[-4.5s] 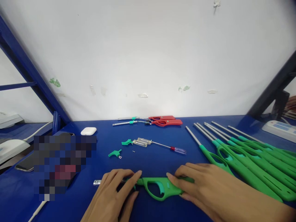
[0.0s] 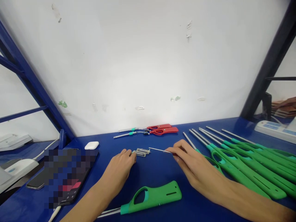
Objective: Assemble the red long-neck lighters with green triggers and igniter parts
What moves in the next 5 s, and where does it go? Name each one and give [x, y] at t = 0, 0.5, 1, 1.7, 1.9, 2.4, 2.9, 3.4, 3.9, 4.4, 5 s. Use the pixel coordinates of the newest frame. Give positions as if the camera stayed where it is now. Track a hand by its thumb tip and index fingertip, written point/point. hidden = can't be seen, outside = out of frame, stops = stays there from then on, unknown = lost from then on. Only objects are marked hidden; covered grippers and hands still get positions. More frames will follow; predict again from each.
green long-neck lighter: [144, 199] [144, 199] [144, 199] [144, 199] [144, 199] [144, 199] [168, 190] [169, 191] [167, 191] [166, 184] [166, 182]
small screwdriver with purple-red handle: [169, 152] [175, 147] [186, 151] [191, 155] [190, 152] [184, 163] [180, 165] [179, 169] [178, 169] [179, 160] [180, 160]
tiny screw: [142, 160] [152, 158] [163, 156] [173, 165] hidden hidden hidden hidden hidden hidden hidden
left hand: [135, 166]/[134, 159] [148, 161]/[155, 159] [159, 156]/[166, 155] [167, 169]/[177, 164] [170, 175]/[180, 166] [174, 185]/[182, 184] [175, 182]/[178, 185] [174, 181]/[180, 186] [171, 185]/[178, 183] [172, 192]/[176, 176] [172, 189]/[177, 175]
right hand: [178, 155]/[165, 153] [178, 146]/[178, 151] [185, 137]/[188, 153] [186, 141]/[191, 142] [184, 150]/[189, 145] [184, 158]/[175, 152] [183, 158]/[167, 151] [182, 162]/[167, 160] [179, 163]/[174, 165] [182, 156]/[167, 145] [180, 153]/[170, 150]

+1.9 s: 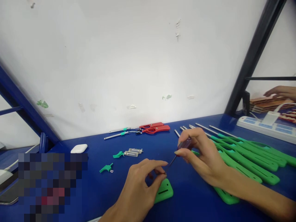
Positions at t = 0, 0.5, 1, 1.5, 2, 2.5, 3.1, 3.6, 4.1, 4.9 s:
green long-neck lighter: [161, 192] [161, 192] [160, 189] [160, 190] [158, 190] [158, 183] stops
small screwdriver with purple-red handle: [179, 150] [174, 162] [169, 164] [168, 168] [168, 168] [169, 158] stops
left hand: [162, 174]/[170, 164] [166, 184]/[172, 181] [166, 180]/[169, 183] [165, 180]/[171, 185] [163, 184]/[169, 181] [164, 191]/[168, 174] [164, 187]/[168, 173] stops
right hand: [174, 148]/[178, 143] [173, 156]/[164, 151] [172, 156]/[157, 150] [172, 160]/[157, 159] [169, 162]/[163, 164] [172, 154]/[157, 144] [170, 152]/[160, 149] [173, 148]/[158, 144] [169, 155]/[159, 150] [172, 153]/[155, 145]

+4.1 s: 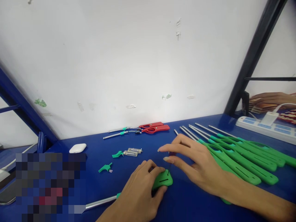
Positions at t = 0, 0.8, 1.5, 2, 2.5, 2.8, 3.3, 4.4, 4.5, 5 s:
green long-neck lighter: [157, 181] [157, 181] [157, 182] [148, 190] [187, 185] [222, 181] [226, 193] stops
small screwdriver with purple-red handle: [169, 159] [169, 158] [170, 159] [180, 143] [192, 130] [189, 130] [172, 156] [175, 142] [175, 142] [175, 145]
red lighter base shell half: [155, 129] [155, 129] [155, 129] [155, 129] [155, 129] [155, 129] [160, 128] [157, 182] [153, 183] [150, 184]
red lighter cover shell half: hidden hidden hidden hidden hidden hidden [158, 126] [155, 171] [153, 166] [150, 138]
left hand: [163, 187]/[167, 173] [163, 188]/[167, 174] [162, 187]/[167, 172] [165, 194]/[174, 177] unknown
right hand: [169, 155]/[158, 150] [172, 153]/[155, 145] [170, 152]/[156, 145] [180, 131]/[176, 132] [189, 118]/[184, 118] [182, 126]/[176, 126] [164, 167]/[161, 168] [170, 157]/[172, 161] [171, 150]/[173, 155] [160, 173]/[161, 167]

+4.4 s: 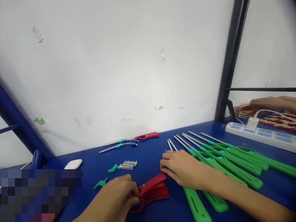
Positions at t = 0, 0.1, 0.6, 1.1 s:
red lighter base shell half: [152, 195] [148, 196] [146, 198] [143, 202]
red lighter cover shell half: [150, 184] [148, 178] [145, 150] [145, 150]
left hand: [130, 196]/[134, 201] [131, 175]/[133, 179] [138, 148]/[135, 142] [123, 151]/[122, 144]
right hand: [164, 168]/[166, 172] [164, 160]/[167, 165] [154, 185]/[156, 179] [155, 203]/[149, 192]

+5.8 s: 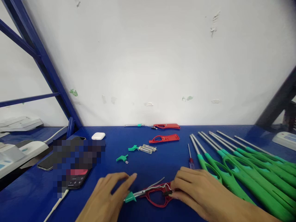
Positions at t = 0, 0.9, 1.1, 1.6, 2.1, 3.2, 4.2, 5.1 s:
red lighter base shell half: [162, 196] [165, 196] [166, 196] [166, 196] [166, 196] [168, 193] stops
metal neck tube with green collar and igniter: [130, 197] [111, 203] [107, 205] [110, 203] [110, 202] [116, 200] stops
green plastic trigger: [122, 158] [151, 186] [159, 194] [162, 191] [162, 190] [163, 191] [162, 192] [164, 194]
right hand: [170, 193]/[173, 195] [169, 194]/[172, 194] [170, 195]/[173, 194] [170, 194]/[173, 195] [170, 195]/[174, 195] [175, 193]/[178, 201] [168, 191]/[176, 196] [169, 198]/[177, 200]

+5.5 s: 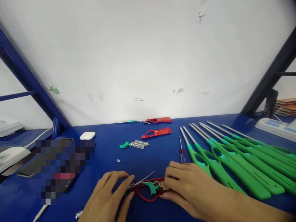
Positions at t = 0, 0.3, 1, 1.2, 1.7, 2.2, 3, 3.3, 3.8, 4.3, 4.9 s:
red lighter base shell half: [160, 189] [160, 189] [160, 188] [161, 188] [161, 188] [169, 193] [170, 191] [172, 187] stops
metal neck tube with green collar and igniter: [126, 191] [124, 190] [120, 187] [118, 187] [119, 188] [129, 191] stops
clear fuel tank: [137, 146] [137, 146] [137, 146] [137, 146] [137, 146] [137, 146] [137, 146] [137, 146] [134, 146] [135, 147] [158, 151]
right hand: [162, 195]/[166, 195] [162, 194]/[167, 194] [163, 193]/[167, 194] [163, 194]/[166, 194] [163, 193]/[167, 193] [166, 180]/[156, 178] [167, 178]/[160, 184] [165, 151]/[161, 152] [136, 149]/[138, 143] [138, 149]/[138, 143] [164, 150]/[158, 150]

